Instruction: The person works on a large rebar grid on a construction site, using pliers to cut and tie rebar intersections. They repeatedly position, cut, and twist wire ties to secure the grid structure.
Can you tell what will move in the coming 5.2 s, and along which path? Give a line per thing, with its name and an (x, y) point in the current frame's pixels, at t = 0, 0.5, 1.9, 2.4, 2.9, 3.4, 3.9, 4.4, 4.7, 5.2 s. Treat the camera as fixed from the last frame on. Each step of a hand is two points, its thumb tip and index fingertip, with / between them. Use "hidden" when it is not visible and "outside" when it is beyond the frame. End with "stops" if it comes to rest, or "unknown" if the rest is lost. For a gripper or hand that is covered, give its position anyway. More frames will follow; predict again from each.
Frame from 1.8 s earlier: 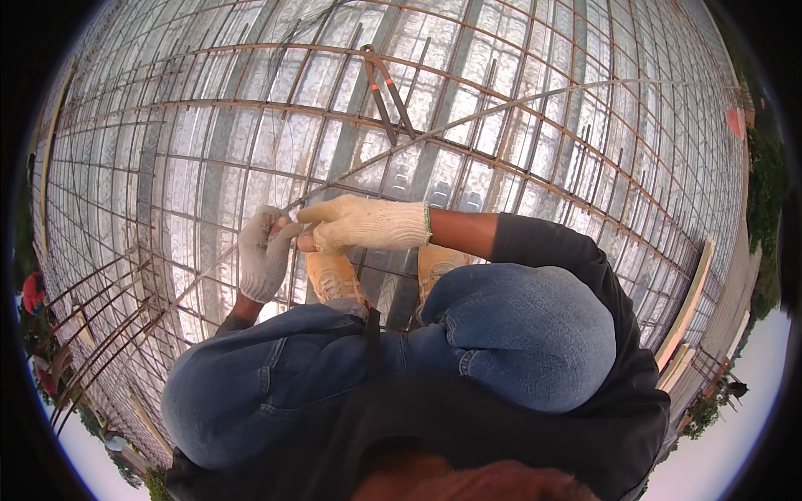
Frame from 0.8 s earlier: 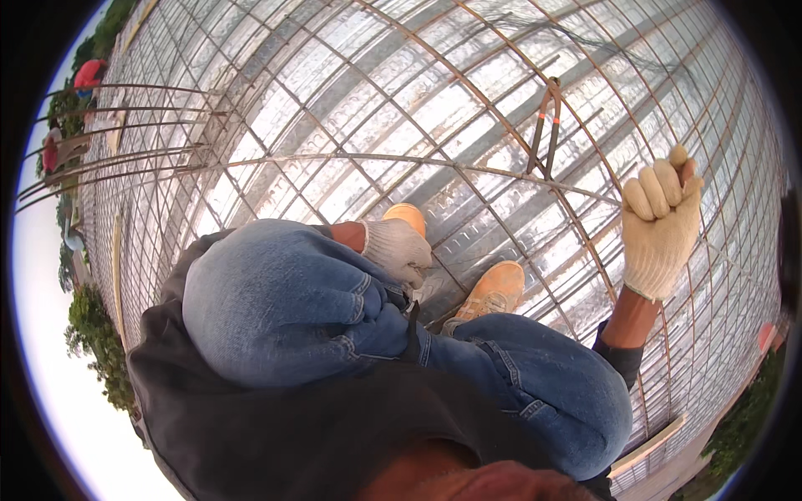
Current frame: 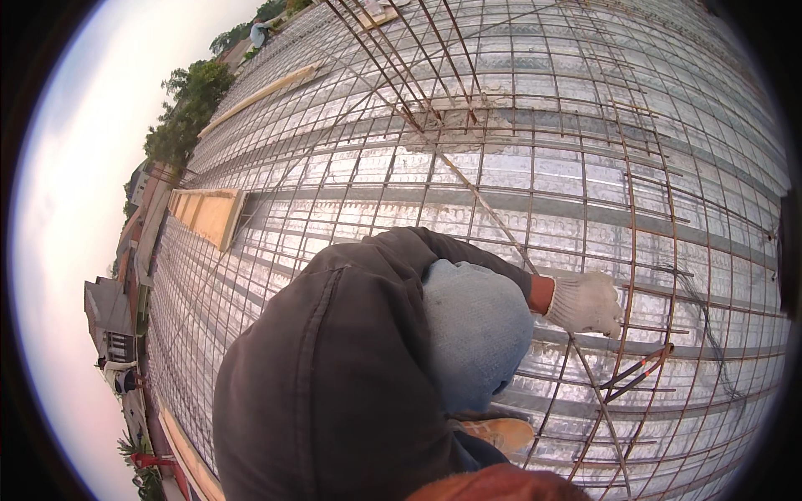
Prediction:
thin piece of tie wire: hidden hidden (584, 394) (581, 395) (583, 402) (590, 400) (570, 380) stops
left hand: (593, 329)/(593, 327) (578, 407)/(577, 410) (569, 387)/(577, 378) (576, 385)/(590, 367) (591, 390)/(588, 399) (594, 376)/(595, 386) (598, 355)/(599, 361) (597, 361)/(599, 374) (599, 357)/(601, 369) (602, 371)/(606, 373)
right hand: outside/(664, 497) (602, 406)/(589, 393) (574, 421)/(575, 408) (570, 424)/(570, 410) (577, 419)/(575, 410) (584, 412)/(577, 407) (570, 402)/(559, 391) (563, 393)/(542, 389) (568, 389)/(547, 382) (570, 391)/(547, 383)

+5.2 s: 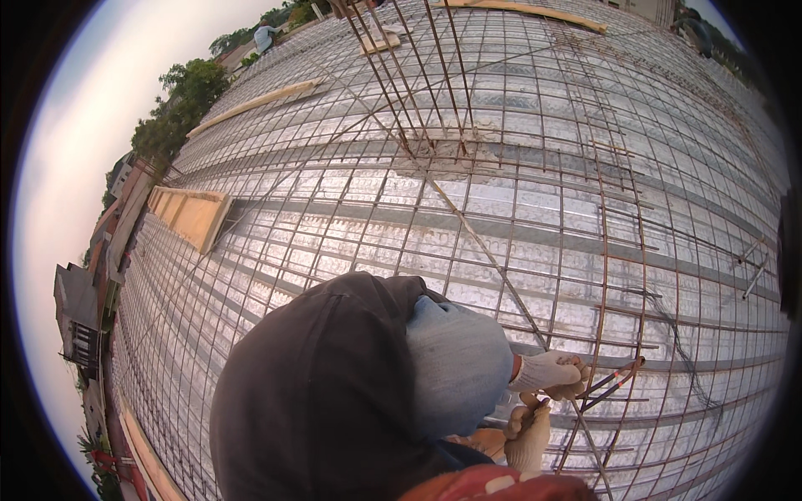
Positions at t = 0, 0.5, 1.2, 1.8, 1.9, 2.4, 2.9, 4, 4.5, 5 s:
thin piece of tie wire: (548, 396) (548, 402) (551, 386) (540, 374) (539, 378) (530, 375) (514, 387) (521, 400) (544, 383) (624, 402)
left hand: (580, 379)/(583, 382) (582, 386)/(582, 388) (574, 349)/(570, 360) (573, 332)/(567, 343) (576, 324)/(570, 334) (568, 322)/(570, 324) (547, 354)/(545, 356) (528, 367)/(530, 371) (570, 378)/(570, 381) (599, 402)/(589, 410)
right hand: (549, 402)/(526, 396) (547, 405)/(526, 399) (544, 403)/(544, 386) (533, 403)/(533, 381) (526, 400)/(523, 381) (514, 408)/(505, 394) (503, 411)/(498, 399) (518, 422)/(518, 410) (546, 404)/(538, 393) (643, 399)/(640, 389)

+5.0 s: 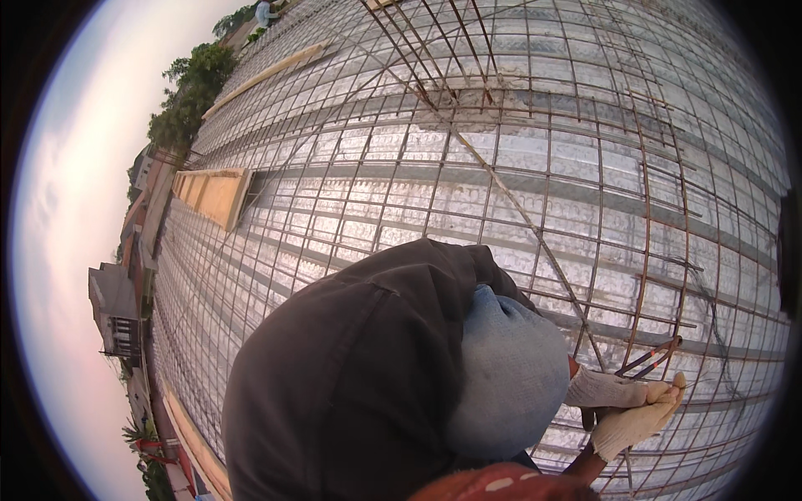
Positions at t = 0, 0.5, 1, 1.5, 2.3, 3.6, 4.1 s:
pliers with orange-banded black handles: (654, 356) (654, 356) (654, 356) (654, 356) (654, 356) (654, 356) (657, 380)
thin piece of tie wire: (658, 391) (631, 429) hidden hidden hidden hidden hidden
left hand: (633, 387)/(622, 395) (606, 428)/(597, 427) (592, 428)/(583, 427) (569, 428)/(562, 425) (572, 433)/(549, 427) (579, 347)/(582, 335) (579, 357)/(582, 336)
right hand: (676, 391)/(675, 377) (693, 428)/(698, 414) (695, 446)/(701, 432) (691, 481)/(692, 470) (675, 467)/(685, 455) (636, 371)/(639, 393) (634, 385)/(626, 406)

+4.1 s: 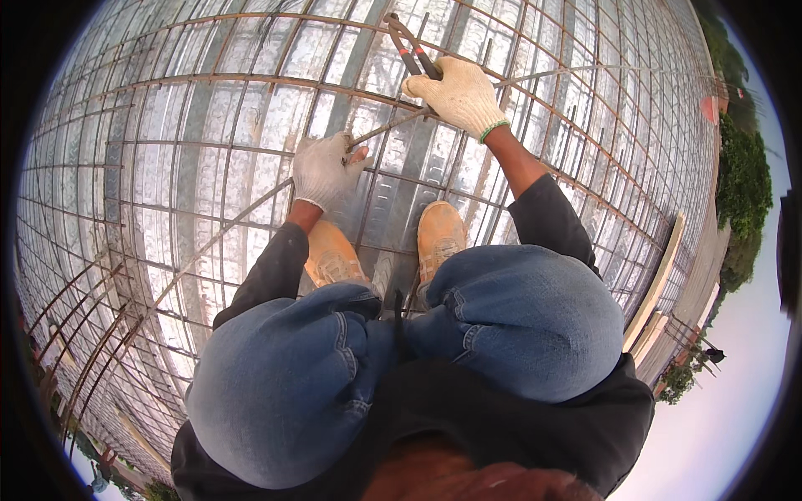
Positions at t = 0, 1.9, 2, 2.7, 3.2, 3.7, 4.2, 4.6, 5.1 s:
pliers with orange-banded black handles: (412, 53) (596, 130) (596, 129) (594, 141) stops
thin piece of tie wire: hidden hidden hidden (523, 162) (511, 144) (436, 119) (441, 101) (428, 111) (423, 111)
left hand: (371, 154)/(347, 151) (363, 150)/(344, 137) (372, 150)/(355, 141) (522, 161)/(516, 161) (504, 151)/(497, 145) (410, 136)/(404, 138) (433, 116)/(439, 126) (415, 117)/(416, 124) (412, 132)/(404, 137)
right hand: (412, 86)/(442, 90) (596, 126)/(591, 109) (590, 115)/(582, 98) (542, 164)/(524, 163) (538, 148)/(520, 135) (450, 87)/(451, 84) (454, 84)/(453, 84) (444, 97)/(443, 95) (438, 91)/(436, 93)

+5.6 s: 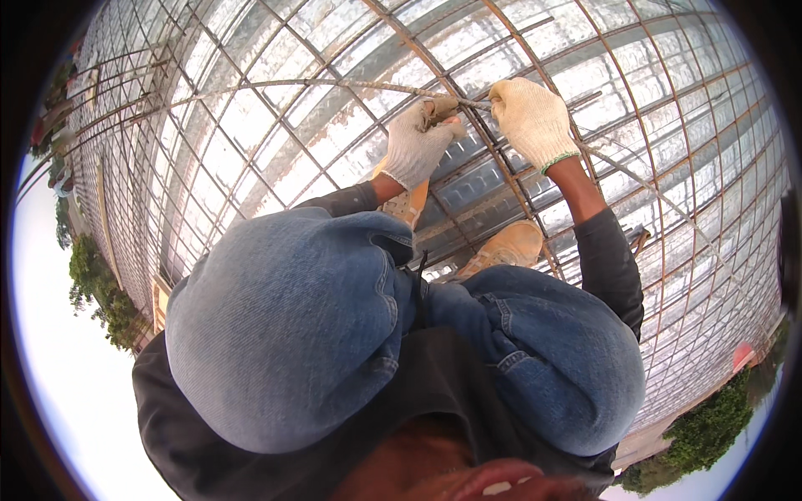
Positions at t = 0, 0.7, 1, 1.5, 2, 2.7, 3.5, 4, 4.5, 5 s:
thin piece of tie wire: (475, 108) (506, 111) (493, 87) (467, 96) (472, 101) (471, 114) (475, 103) (468, 104) (462, 101) (468, 98)
left hand: (457, 125)/(455, 111) (458, 141)/(436, 113) (459, 140)/(439, 116) (466, 137)/(455, 121) (462, 120)/(470, 128) (457, 114)/(475, 122) (473, 107)/(477, 120) (467, 111)/(474, 122) (447, 86)/(447, 90) (498, 83)/(501, 78)
right hand: (499, 101)/(499, 100) (575, 104)/(578, 97) (552, 61)/(551, 54) (494, 81)/(490, 81) (492, 87)/(490, 84) (481, 148)/(482, 123) (487, 113)/(485, 95) (485, 99)/(481, 95) (477, 119)/(482, 107) (470, 142)/(474, 118)

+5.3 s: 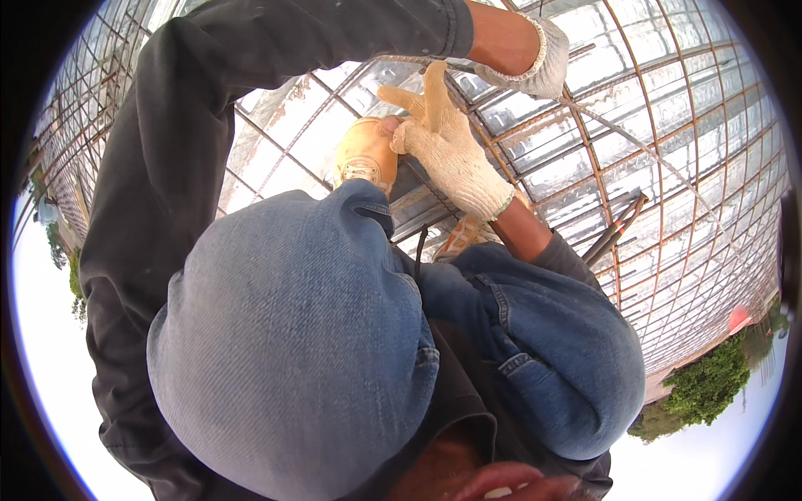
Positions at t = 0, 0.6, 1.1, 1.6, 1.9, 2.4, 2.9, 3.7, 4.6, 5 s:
pliers with orange-banded black handles: (618, 227) (620, 227) (657, 228) (468, 69) (445, 47) (460, 49) (467, 52) (447, 49) (472, 57) (493, 57)
left hand: (516, 72)/(522, 68) (212, 58)/(181, 58) (258, 208)/(251, 213) (229, 210)/(230, 221) (233, 213)/(235, 225) (234, 212)/(238, 223) (232, 215)/(237, 225) (237, 212)/(241, 209) (233, 206)/(239, 203) (249, 191)/(256, 191)
right hand: (413, 119)/(424, 73) (588, 236)/(621, 236) (636, 246)/(655, 228) (587, 78)/(581, 63) (574, 44)/(544, 12) (598, 40)/(543, 3) (587, 55)/(552, 21) (572, 43)/(536, 15) (561, 42)/(569, 33) (583, 70)/(612, 81)

